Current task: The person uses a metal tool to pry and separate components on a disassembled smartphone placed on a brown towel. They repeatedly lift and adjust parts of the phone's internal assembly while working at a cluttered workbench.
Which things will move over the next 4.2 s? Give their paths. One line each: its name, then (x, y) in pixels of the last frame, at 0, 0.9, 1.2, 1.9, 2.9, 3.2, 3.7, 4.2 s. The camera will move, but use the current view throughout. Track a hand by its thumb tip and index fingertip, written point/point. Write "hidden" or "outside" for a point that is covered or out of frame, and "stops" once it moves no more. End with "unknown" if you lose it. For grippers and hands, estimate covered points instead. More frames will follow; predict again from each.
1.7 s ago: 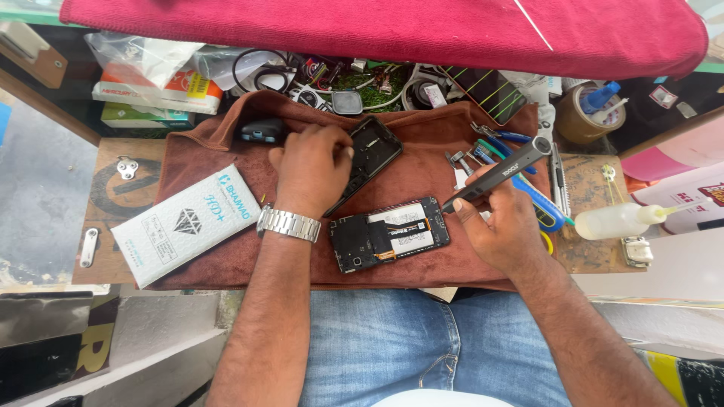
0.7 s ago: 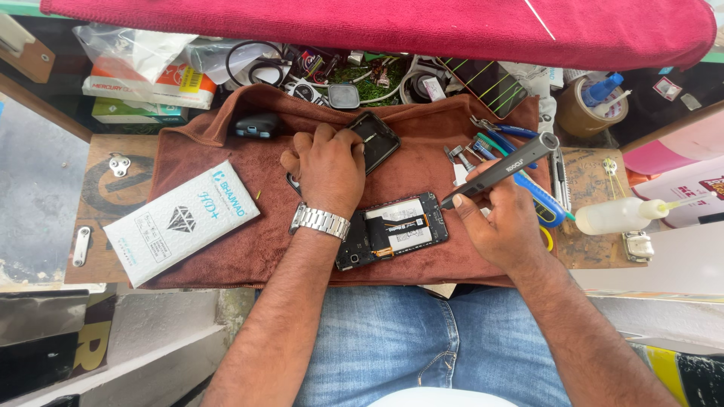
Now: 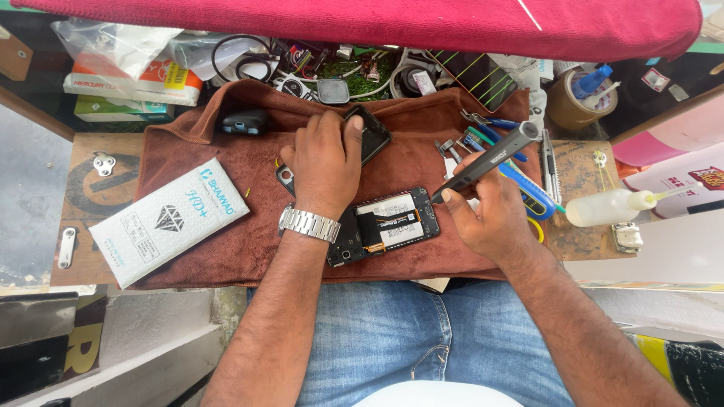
grey electric screwdriver: (486, 163) (534, 177) (530, 181) (500, 199) (486, 191) (490, 195) stops
opened smartphone with exposed battery: (381, 226) (381, 226) (381, 226) (397, 238) (379, 227) stops
left hand: (359, 121)/(344, 132) (430, 208)/(423, 202) (428, 209)/(423, 203) (416, 238)/(422, 228) (345, 151)/(339, 147) (314, 130)/(310, 128) (320, 135)/(316, 132) (321, 136)/(318, 132)
right hand: (449, 194)/(457, 178) (486, 189)/(499, 174) (479, 191)/(488, 180) (454, 219)/(462, 203) (441, 218)/(450, 205) stops

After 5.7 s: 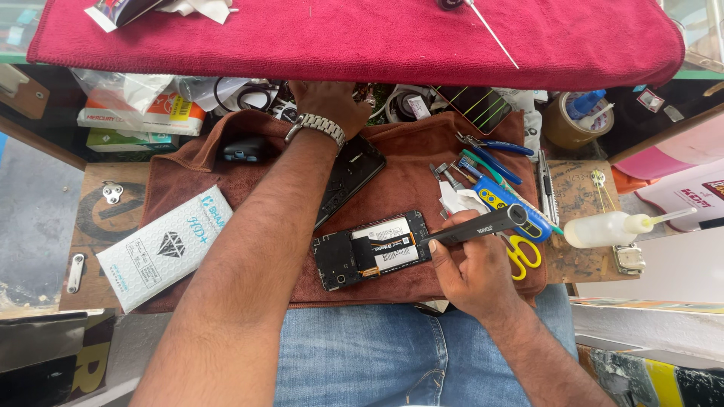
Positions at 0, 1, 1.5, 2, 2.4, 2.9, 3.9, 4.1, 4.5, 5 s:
grey electric screwdriver: (477, 227) (405, 243) (422, 252) (403, 269) (495, 254) (502, 241) stops
opened smartphone with exposed battery: (372, 250) (373, 253) (404, 237) (371, 240) stops
left hand: (371, 103)/(350, 67) (318, 139)/(314, 135) (315, 195)/(313, 196) (322, 181)/(320, 175) (326, 184)/(326, 179) (328, 186)/(327, 181) (332, 184)/(331, 179) (334, 186)/(331, 182) (333, 182)/(326, 182) (367, 173)/(349, 186)
right hand: (432, 243)/(443, 233) (418, 281)/(418, 206) (419, 285)/(443, 215) (396, 307)/(392, 291) (497, 241)/(464, 255) (492, 231)/(466, 234) (486, 233)/(462, 236) (487, 232)/(463, 236) (486, 232)/(462, 235) (470, 242)/(462, 234)

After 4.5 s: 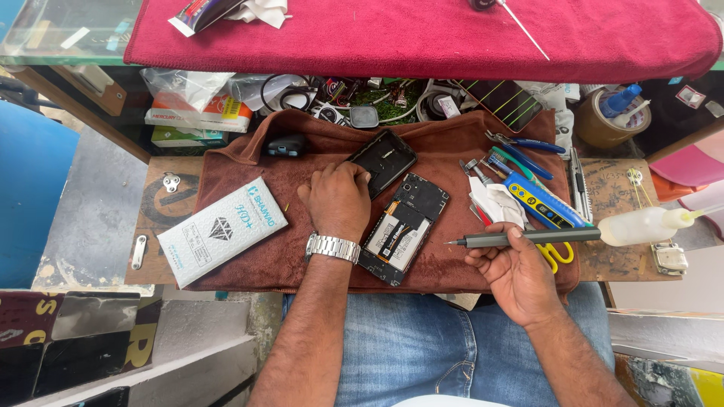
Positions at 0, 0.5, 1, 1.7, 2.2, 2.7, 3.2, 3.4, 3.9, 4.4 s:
grey electric screwdriver: (527, 237) (530, 238) (531, 232) (546, 222) (546, 216) (544, 203) (528, 191) (530, 191) (521, 202) (522, 193)
opened smartphone with exposed battery: (402, 230) (402, 230) (402, 230) (421, 247) stops
left hand: (366, 177)/(359, 178) (399, 168)/(382, 181) (419, 212)/(411, 210) (441, 238)/(435, 225) (443, 233)/(433, 222) (445, 232)/(435, 222) (444, 226)/(433, 218) (442, 225)/(431, 220) (439, 231)/(429, 224) (444, 225)/(432, 219)
right hand: (515, 229)/(490, 231) (498, 237)/(490, 230) (508, 232)/(497, 228) (501, 222)/(505, 211) (492, 220)/(502, 206) (489, 214)/(498, 199) (486, 208)/(500, 178) (490, 211)/(505, 182) (484, 212)/(511, 176) (473, 211)/(503, 174)

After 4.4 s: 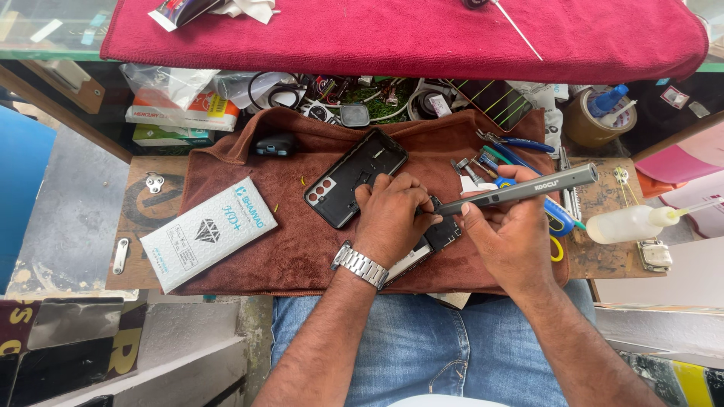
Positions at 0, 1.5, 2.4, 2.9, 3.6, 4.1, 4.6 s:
grey electric screwdriver: (517, 191) (496, 173) (494, 180) (496, 180) (498, 179) (496, 178) (491, 178)
opened smartphone with exposed battery: (417, 243) (416, 236) (402, 245) stops
left hand: (439, 223)/(427, 217) (446, 265)/(435, 195) (327, 168)/(322, 167) (362, 185)/(360, 181) (375, 171)/(367, 173) (410, 202)/(415, 200) (420, 217)/(419, 214)
right hand: (468, 209)/(498, 172) (467, 203)/(474, 175) (460, 207)/(473, 185) (462, 208)/(476, 186) (466, 207)/(473, 190) (464, 207)/(472, 187) (460, 209)/(467, 188)

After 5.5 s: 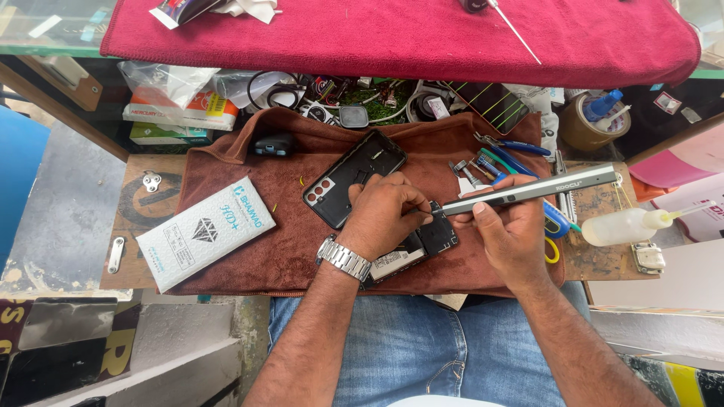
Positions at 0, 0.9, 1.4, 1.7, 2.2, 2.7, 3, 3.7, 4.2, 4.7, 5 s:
grey electric screwdriver: (526, 191) (487, 206) (475, 208) (475, 217) (472, 214) (473, 210) (471, 212) (469, 205) (465, 204) stops
left hand: (429, 224)/(425, 216) (412, 245)/(423, 236) (415, 244)/(422, 237) (414, 246)/(422, 238) (417, 223)/(415, 219) (370, 178)/(371, 166) (370, 177)/(369, 172) (400, 186)/(389, 187) (403, 210)/(401, 213) (404, 215)/(401, 219) (403, 216)/(401, 221)
right hand: (480, 202)/(493, 190) (448, 229)/(454, 211) (443, 235)/(447, 215) (442, 240)/(442, 220) (440, 238)/(446, 222) (438, 235)/(446, 219) (437, 235)/(446, 221) (436, 234)/(443, 215) stops

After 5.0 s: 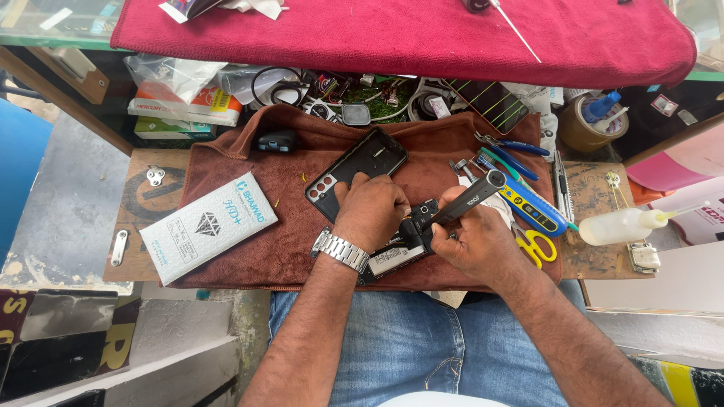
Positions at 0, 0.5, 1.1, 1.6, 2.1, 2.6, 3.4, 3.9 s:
grey electric screwdriver: (464, 201) (504, 202) (525, 193) (523, 192) (508, 194) (498, 195) (486, 171) (488, 173)
left hand: (404, 214)/(403, 218) (411, 221)/(410, 223) (428, 225)/(421, 220) (432, 221)/(429, 218) (437, 232)/(439, 215) (438, 239)/(441, 212) (366, 175)/(368, 151) (376, 181)/(374, 169)
right hand: (435, 231)/(442, 212) (466, 219)/(472, 205) (482, 203)/(492, 193) (478, 205)/(489, 191) (468, 212)/(479, 192) (464, 214)/(471, 193) (455, 203)/(465, 181) (459, 204)/(466, 181)

